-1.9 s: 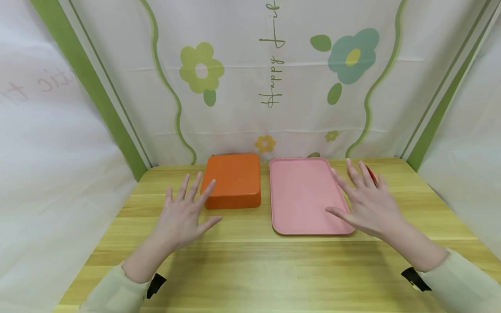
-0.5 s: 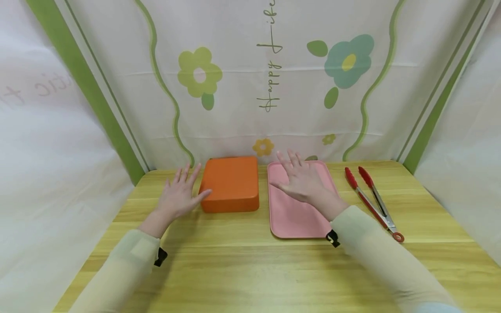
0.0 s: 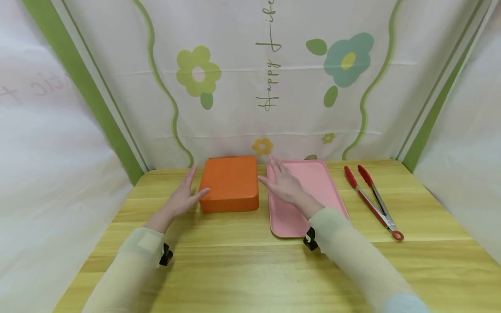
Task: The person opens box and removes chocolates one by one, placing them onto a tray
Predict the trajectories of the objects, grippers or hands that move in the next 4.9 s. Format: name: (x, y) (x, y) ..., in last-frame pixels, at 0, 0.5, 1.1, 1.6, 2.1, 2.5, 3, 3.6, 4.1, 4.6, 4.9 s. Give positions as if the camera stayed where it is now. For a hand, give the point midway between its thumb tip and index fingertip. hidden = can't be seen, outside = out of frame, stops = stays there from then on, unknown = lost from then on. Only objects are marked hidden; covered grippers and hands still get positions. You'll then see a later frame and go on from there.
left hand: (200, 176) (202, 179) (206, 182) (207, 184) unknown
right hand: (264, 165) (260, 171) (256, 177) (252, 180) (251, 180) (251, 180) (251, 178) (251, 176) (251, 173) (251, 170) (253, 174)

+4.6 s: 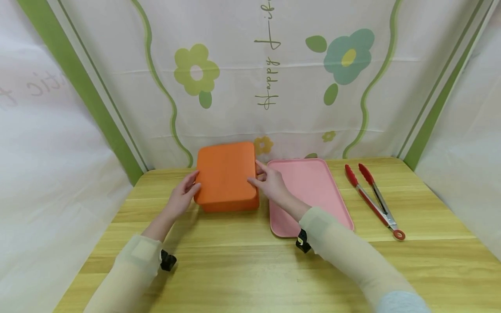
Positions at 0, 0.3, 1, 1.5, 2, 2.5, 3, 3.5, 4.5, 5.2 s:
orange box lid: (226, 173) (227, 177) (230, 207) (231, 233) (231, 244) (229, 246) stops
left hand: (198, 178) (197, 184) (197, 209) (198, 231) (200, 242) (199, 245) (200, 247) (199, 247) (193, 235) (194, 196)
right hand: (251, 169) (252, 174) (259, 201) (262, 226) (262, 236) (260, 236) (258, 238) (258, 238) (260, 237) (281, 220)

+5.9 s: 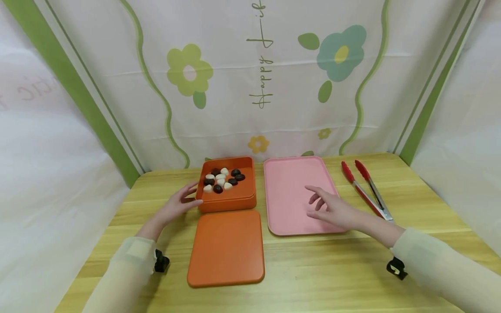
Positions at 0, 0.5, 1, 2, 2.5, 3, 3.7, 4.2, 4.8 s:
red-tipped metal tongs: (370, 194) (370, 194) (370, 194) (370, 194) (369, 193) (367, 180) (351, 169) (332, 170) (305, 162)
right hand: (306, 202) (323, 193) (343, 186) (372, 186) (368, 188) (373, 184) (357, 172) (337, 173) (309, 166)

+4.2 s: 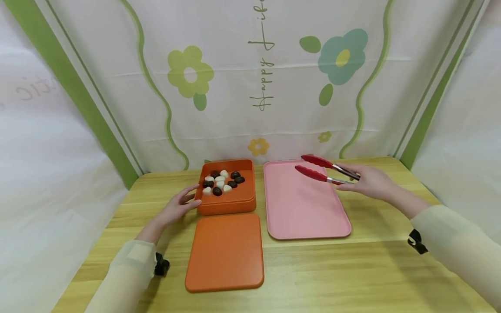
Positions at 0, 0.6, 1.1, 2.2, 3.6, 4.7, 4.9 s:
red-tipped metal tongs: (335, 175) (308, 166) (290, 164) (252, 177) (243, 183) (265, 172) (274, 170)
dark chocolate: (217, 191) (217, 191) (217, 191) (217, 191) (217, 192) (232, 178) (241, 176)
right hand: (337, 176) (310, 169) (294, 165) (252, 180) (240, 185) (266, 174) (275, 174)

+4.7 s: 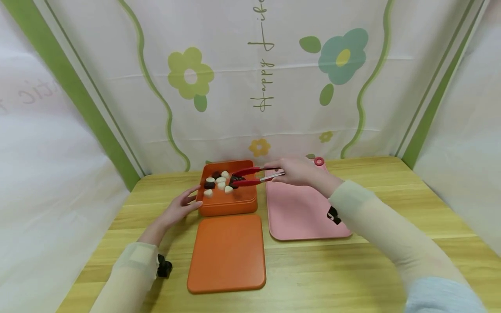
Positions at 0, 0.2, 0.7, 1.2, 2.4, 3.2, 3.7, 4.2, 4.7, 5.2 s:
red-tipped metal tongs: (265, 174) (274, 172) (301, 163) (311, 166) (309, 167) (287, 167) (267, 173) (256, 177) (250, 182) (250, 183)
dark chocolate: (233, 179) (242, 177) (267, 164) (279, 168) (279, 173) stops
right hand: (267, 175) (276, 174) (302, 166) (311, 168) (308, 169) (287, 170) (268, 176) (255, 181) (251, 186) (249, 186)

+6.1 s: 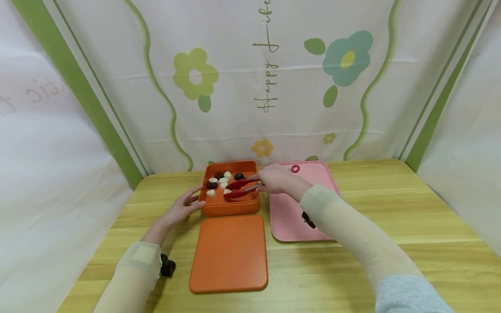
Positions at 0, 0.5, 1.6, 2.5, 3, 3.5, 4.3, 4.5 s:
red-tipped metal tongs: (253, 184) (263, 175) (305, 167) (334, 170) (329, 170) (328, 171) (326, 168) (324, 165)
white chocolate: (227, 191) (234, 178) (270, 167) (300, 169) (298, 169) (297, 171) stops
right hand: (252, 187) (262, 178) (306, 170) (336, 173) (330, 172) (327, 172) (328, 170) (325, 167)

